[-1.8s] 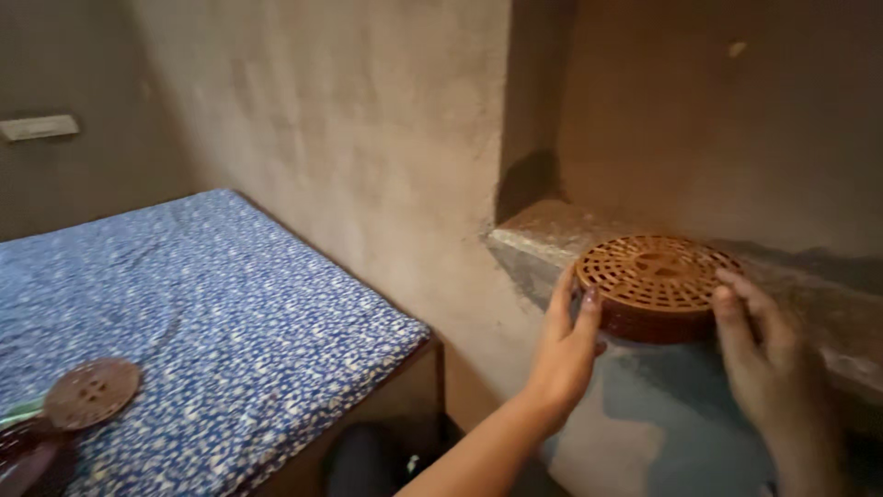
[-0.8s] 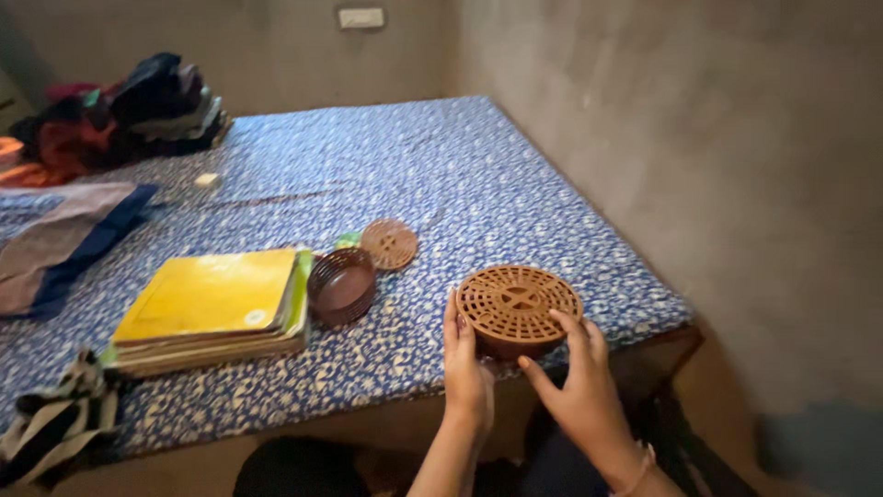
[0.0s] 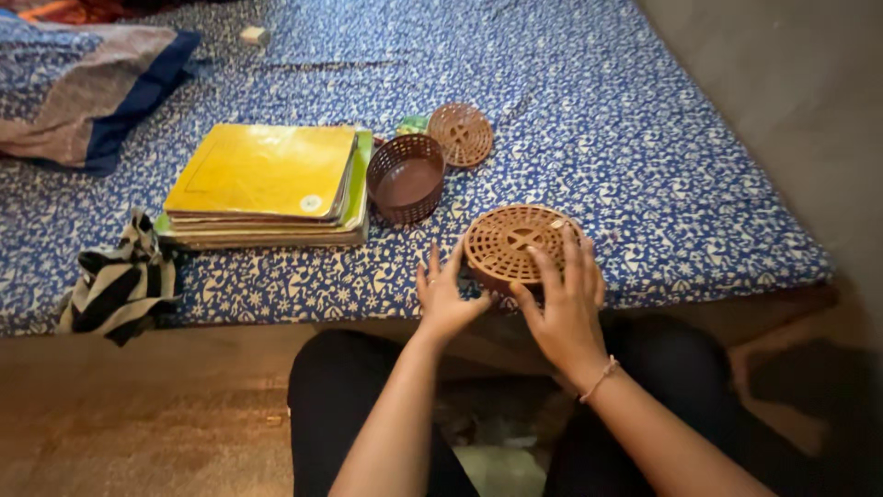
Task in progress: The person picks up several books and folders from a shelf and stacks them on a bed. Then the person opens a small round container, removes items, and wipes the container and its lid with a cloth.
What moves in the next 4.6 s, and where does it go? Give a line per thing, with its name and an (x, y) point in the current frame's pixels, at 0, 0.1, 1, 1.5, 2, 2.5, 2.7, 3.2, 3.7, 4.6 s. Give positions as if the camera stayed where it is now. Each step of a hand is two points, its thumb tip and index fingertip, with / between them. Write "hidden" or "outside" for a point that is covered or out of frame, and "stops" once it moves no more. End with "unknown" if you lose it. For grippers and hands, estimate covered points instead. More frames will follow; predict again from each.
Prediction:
dark brown oval plastic basket: (521, 272) (511, 257) stops
tan oval perforated lid: (524, 243) (527, 243) (557, 222) (632, 237) (600, 225) (552, 238) (550, 239) (553, 234) (526, 241) (519, 245)
left hand: (488, 297)/(463, 239) (495, 299)/(466, 239) (513, 294)/(460, 247) (512, 293)/(461, 245) (511, 292)/(462, 245) (513, 293)/(463, 245) (513, 292)/(463, 244) (515, 290)/(460, 243) (512, 293)/(463, 246) (507, 292)/(461, 245)
right hand: (515, 287)/(535, 246) (495, 293)/(511, 248) (524, 215)/(508, 190) (693, 221)/(665, 215) (622, 214)/(605, 211) (518, 267)/(525, 230) (506, 273)/(519, 231) (516, 283)/(521, 214) (494, 276)/(489, 226) (491, 290)/(490, 223)

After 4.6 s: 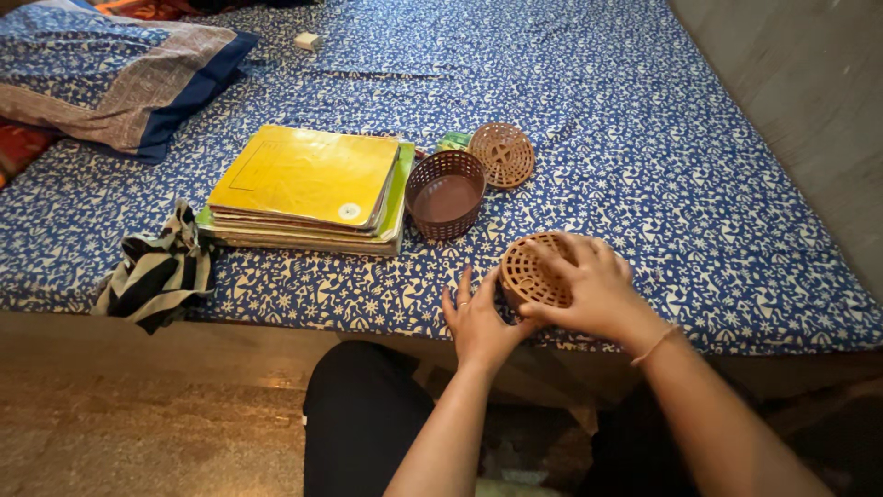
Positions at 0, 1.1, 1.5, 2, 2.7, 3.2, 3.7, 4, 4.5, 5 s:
dark brown oval plastic basket: (552, 294) (552, 294) (552, 294) (552, 294) (552, 294) (562, 299) (576, 292) (573, 293) (564, 301) (557, 302)
left hand: (541, 319)/(497, 266) (545, 319)/(493, 267) (545, 324)/(496, 269) (545, 321)/(496, 266) (511, 275)/(498, 266) (506, 268)/(499, 259) (512, 250)/(514, 246) (519, 248)/(515, 251) (342, 263)/(337, 256) (202, 307)/(166, 281)
right hand: (526, 315)/(529, 246) (537, 324)/(523, 250) (541, 325)/(526, 251) (545, 326)/(528, 254) (554, 324)/(543, 247) (574, 258)/(590, 228) (618, 263)/(612, 254) (618, 260)/(617, 250) (659, 257)/(626, 247) (666, 262)/(624, 249)

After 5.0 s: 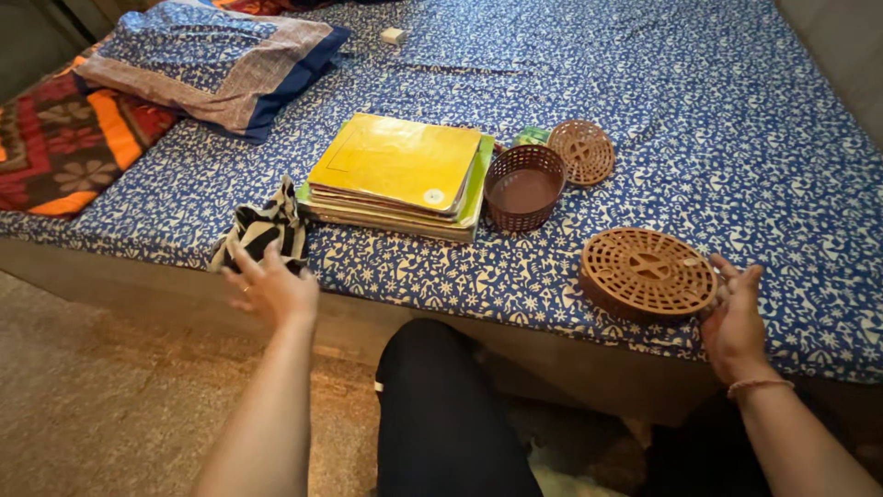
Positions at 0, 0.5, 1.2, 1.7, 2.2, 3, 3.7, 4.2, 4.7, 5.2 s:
black and cream striped cloth: (262, 235) (272, 243) (610, 306) (741, 363) (720, 271) (678, 262) (668, 264) (658, 253) (657, 282) (662, 256)
left hand: (303, 271)/(277, 245) (304, 272)/(284, 266) (624, 311)/(601, 286) (784, 379)/(801, 350) (598, 248)/(564, 230) (584, 255)/(580, 233) (580, 257)/(579, 237) (574, 257)/(572, 241) stops
right hand: (761, 270)/(711, 255) (759, 267)/(707, 255) (716, 323)/(741, 288) (802, 365)/(760, 350) (721, 281)/(761, 230) (645, 276)/(646, 250) (631, 282)/(624, 252) (608, 247)/(586, 217) (616, 302)/(595, 259) (614, 241)/(592, 221)

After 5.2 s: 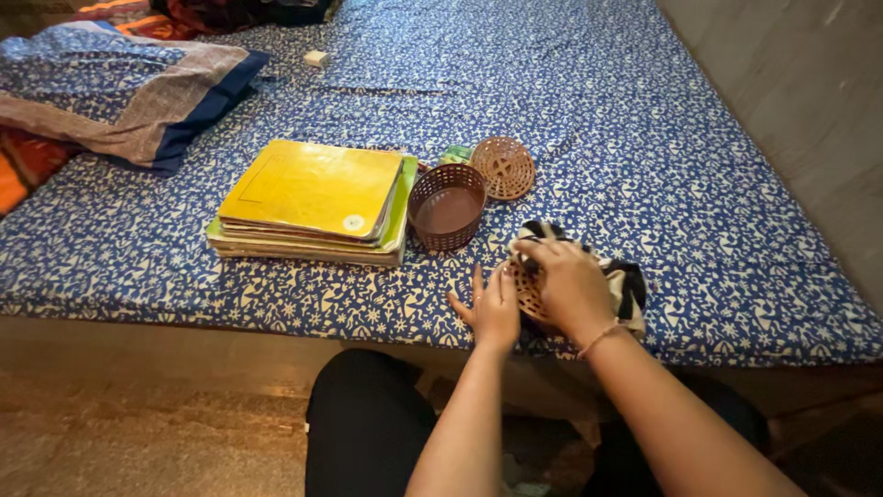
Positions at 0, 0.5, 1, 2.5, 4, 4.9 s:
black and cream striped cloth: (586, 273) (610, 276) (585, 265) (615, 297) (625, 322) (570, 294)
right hand: (541, 263)/(519, 244) (568, 271)/(549, 249) (529, 258)/(504, 246) (608, 307)/(613, 277) (615, 334)/(613, 298) (562, 336)/(546, 297)

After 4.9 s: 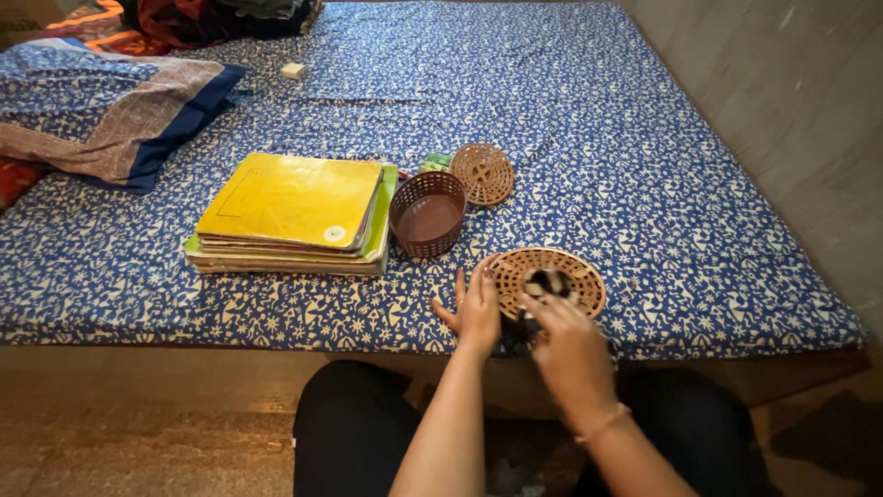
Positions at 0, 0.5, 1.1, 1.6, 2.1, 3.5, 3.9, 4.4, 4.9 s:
black and cream striped cloth: (549, 294) (589, 258) (566, 310) (571, 290) (571, 292) (583, 302) (586, 293) (587, 279) (614, 294)
right hand: (543, 336)/(526, 297) (573, 277)/(557, 256) (522, 331)/(499, 298) (508, 274)/(495, 256) (503, 290)/(501, 269) (532, 311)/(527, 287) (528, 282)/(517, 260) (508, 255)/(507, 246) (558, 258)/(559, 246)

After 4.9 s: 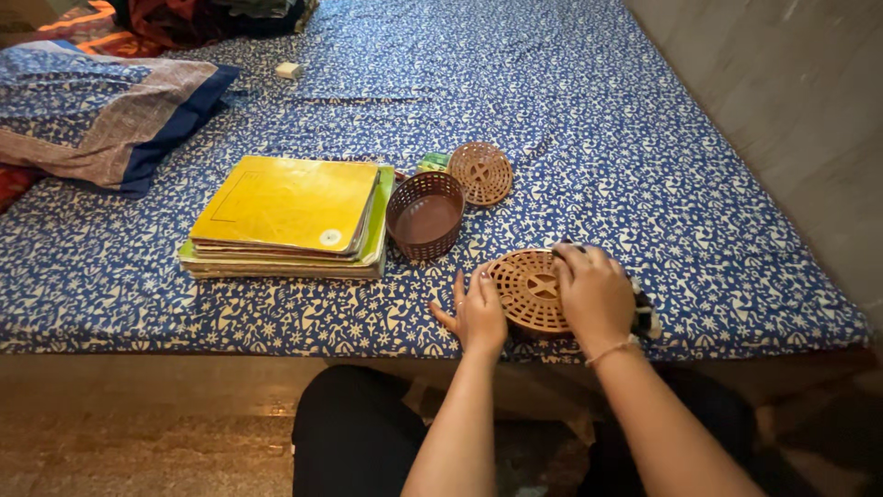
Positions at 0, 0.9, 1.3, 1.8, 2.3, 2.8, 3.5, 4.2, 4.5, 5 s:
black and cream striped cloth: (617, 297) (562, 316) (560, 315) (608, 302) (565, 317) (614, 300) (567, 328) (616, 292) (575, 299) (581, 307)
right hand: (558, 261)/(559, 249) (512, 324)/(505, 307) (516, 327)/(512, 314) (579, 318)/(574, 307) (518, 330)/(515, 319) (601, 314)/(596, 301) (513, 337)/(506, 323) (602, 296)/(599, 287) (508, 305)/(505, 293) (503, 299)/(503, 280)

